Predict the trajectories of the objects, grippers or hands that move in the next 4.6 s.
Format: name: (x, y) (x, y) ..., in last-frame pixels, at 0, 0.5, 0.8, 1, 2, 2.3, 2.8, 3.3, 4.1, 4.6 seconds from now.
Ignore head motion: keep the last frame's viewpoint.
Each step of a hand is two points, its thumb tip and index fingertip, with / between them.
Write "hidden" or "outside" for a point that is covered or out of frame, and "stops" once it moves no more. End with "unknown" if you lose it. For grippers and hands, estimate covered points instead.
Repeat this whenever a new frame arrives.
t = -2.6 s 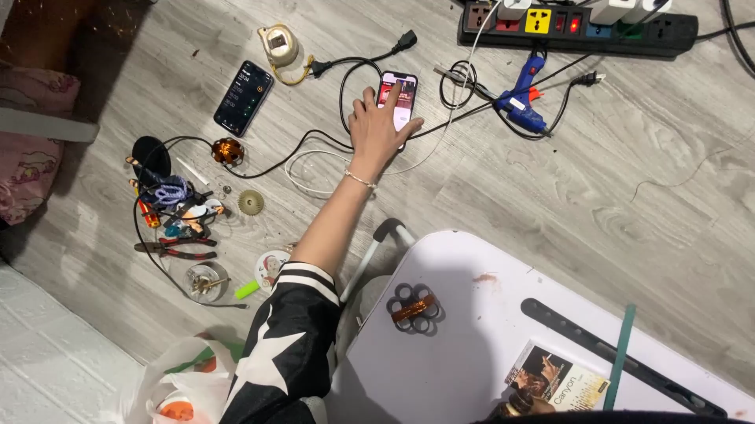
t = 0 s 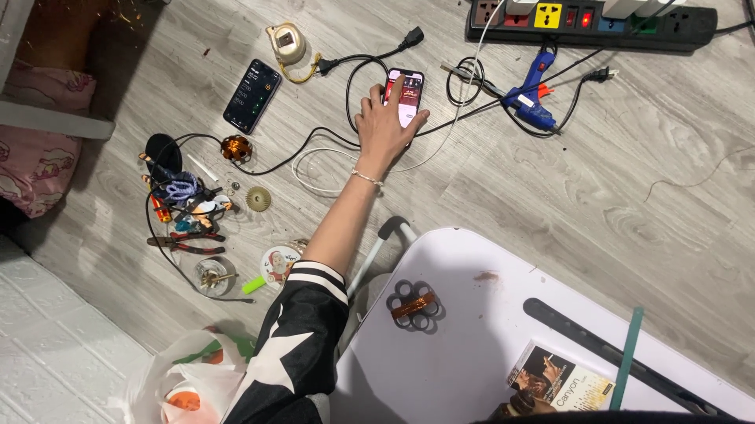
dark cylindrical tool with pointed tip and wire-wrapped collar: hidden hidden hidden hidden (515, 411) outside outside outside outside outside
thin copper wire strand: hidden hidden hidden hidden hidden hidden hidden hidden (554, 380) (574, 410)
left hand: (430, 113)/(401, 76) (429, 109)/(404, 76) (432, 105)/(402, 68) (429, 109)/(402, 69) (418, 100)/(388, 59) (335, 100)/(336, 7) (442, 257)/(514, 132) (501, 381)/(483, 303) (506, 383)/(503, 349) (496, 385)/(497, 352)

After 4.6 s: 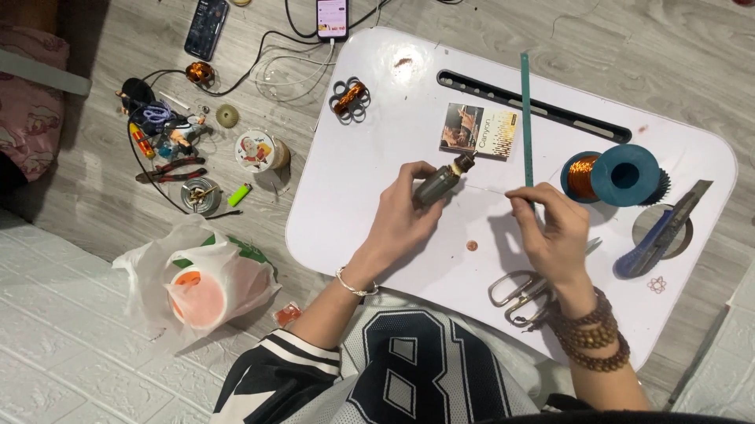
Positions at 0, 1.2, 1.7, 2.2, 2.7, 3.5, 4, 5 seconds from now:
dark cylindrical tool with pointed tip and wire-wrapped collar: (438, 185) (450, 201) (438, 212) (437, 228) (438, 234) (427, 229) (445, 225) (429, 223)
thin copper wire strand: (499, 192) (477, 221) (492, 214) hidden hidden hidden (468, 228) (449, 231)
left hand: (443, 201)/(435, 170) (468, 215)/(460, 177) (463, 227)/(462, 209) (464, 244)/(458, 229) (465, 245)/(464, 222) (460, 226)/(451, 231) (467, 234)/(452, 240) (449, 233)/(442, 238)
right hand: (514, 196)/(507, 195) (477, 237)/(476, 222) (512, 214)/(505, 218) (477, 238)/(482, 213) (474, 237)/(472, 222) (469, 226)/(469, 224) (467, 227)/(467, 225) (455, 233)/(451, 225)

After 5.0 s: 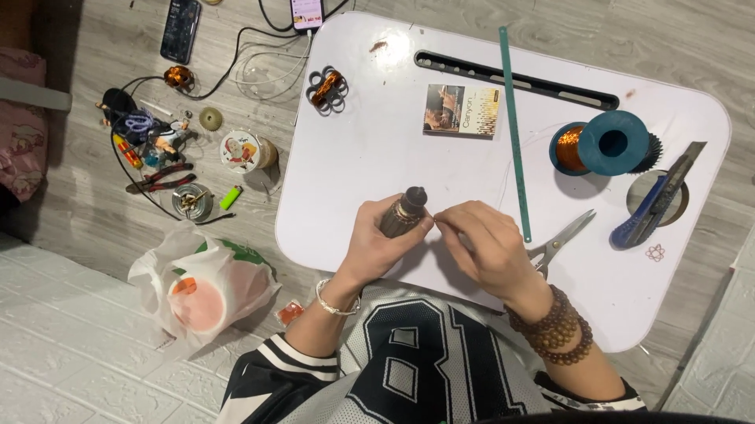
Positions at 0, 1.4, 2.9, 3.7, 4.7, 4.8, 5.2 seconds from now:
dark cylindrical tool with pointed tip and wire-wrapped collar: (401, 214) (428, 211) (429, 221) (430, 243) (431, 216) stops
thin copper wire strand: (433, 218) (445, 213) (448, 225) hidden (459, 226) stops
left hand: (432, 221)/(426, 226) (433, 220)/(442, 191) (427, 226)/(449, 221) (430, 243)/(445, 253) (423, 209)/(438, 229) (425, 208)/(441, 226) (430, 210)/(447, 227)
right hand: (439, 220)/(434, 212) (444, 213)/(444, 211) (451, 227)/(448, 227) (459, 232)/(455, 238) (477, 227)/(468, 230) (474, 229)/(466, 231) (480, 225)/(476, 229)

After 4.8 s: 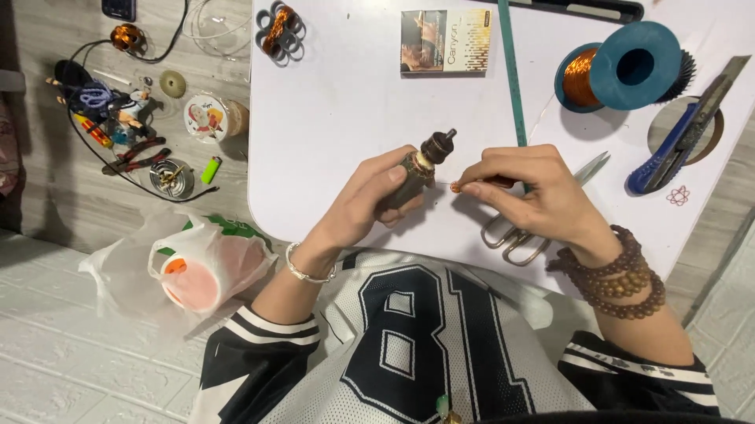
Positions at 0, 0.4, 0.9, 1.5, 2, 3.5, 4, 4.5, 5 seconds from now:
dark cylindrical tool with pointed tip and wire-wrapped collar: (413, 173) (417, 177) (408, 160) (414, 170) (421, 183) (420, 183) (424, 192) (428, 191) (435, 194)
thin copper wire strand: (448, 183) (452, 181) (458, 173) (445, 185) (438, 197) (446, 209) (441, 204) (441, 206) (446, 209)
left hand: (402, 168)/(427, 185) (407, 170)/(434, 186) (401, 163)/(426, 167) (414, 172)/(435, 162) (422, 189)/(442, 170) (419, 192)/(440, 176) (429, 200)/(444, 175) (432, 203)/(450, 185) (435, 203)/(459, 196)
right hand: (467, 184)/(458, 188) (474, 180)/(469, 184) (484, 177)/(481, 185) (456, 199)/(451, 183) (451, 208)/(440, 202) (458, 214)/(457, 212) (445, 214)/(442, 211) (458, 230)/(447, 218) (459, 226)/(450, 216)

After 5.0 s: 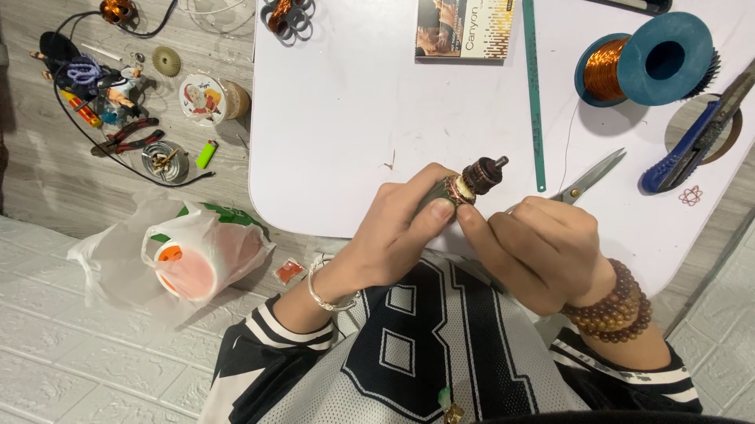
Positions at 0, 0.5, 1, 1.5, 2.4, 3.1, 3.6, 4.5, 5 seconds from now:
dark cylindrical tool with pointed tip and wire-wrapped collar: (448, 193) (451, 198) (455, 208) (437, 188) (451, 195) (410, 214) (423, 229) (427, 223) (430, 227)
thin copper wire strand: (459, 208) (462, 215) (468, 226) (474, 221) (467, 211) (460, 197) (466, 196) stops
left hand: (450, 202)/(472, 195) (453, 206)/(475, 200) (455, 214)/(479, 212) (433, 192)/(468, 186) (454, 205)/(473, 179) (454, 215)/(454, 196) (462, 219)/(459, 208) (466, 207)/(464, 189) (462, 204)/(448, 186)
right hand: (473, 227)/(463, 216) (479, 225)/(454, 220) (488, 230)/(475, 232) (495, 223)/(501, 223) (466, 219)/(466, 215) (466, 200)/(465, 195) (471, 191)/(469, 190) (474, 191)/(466, 192) (479, 182)/(474, 189)

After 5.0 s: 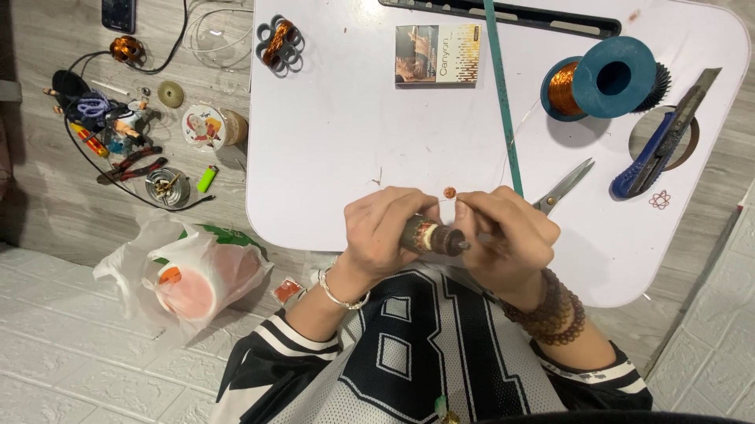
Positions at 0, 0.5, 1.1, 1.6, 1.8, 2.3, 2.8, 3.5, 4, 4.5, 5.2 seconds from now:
dark cylindrical tool with pointed tip and wire-wrapped collar: (420, 234) (409, 237) (407, 238) (395, 234) (399, 237) (401, 192) (418, 190) (421, 197) (418, 200) (416, 198) (422, 211)
thin copper wire strand: (451, 200) (448, 206) (440, 206) (440, 201) (439, 201) (438, 196) (434, 200) (437, 205) (442, 209) (439, 211) (447, 213)
left hand: (448, 212)/(435, 196) (445, 215)/(438, 203) (438, 206)/(433, 201) (432, 206)/(425, 194) (434, 205)/(427, 200) (406, 211)/(418, 153) (414, 204)/(431, 140) (424, 203)/(438, 158) (416, 208)/(443, 166) (411, 206)/(438, 167) (411, 214)/(451, 176)
right hand: (461, 191)/(457, 197) (454, 203)/(454, 204) (443, 208)/(446, 207) (448, 199)/(450, 199) (447, 198)/(449, 198) (453, 192)/(453, 193) (434, 204)/(433, 199) (445, 214)/(437, 205) (449, 210)/(445, 206) (453, 210)/(446, 212) (451, 211)/(448, 217)

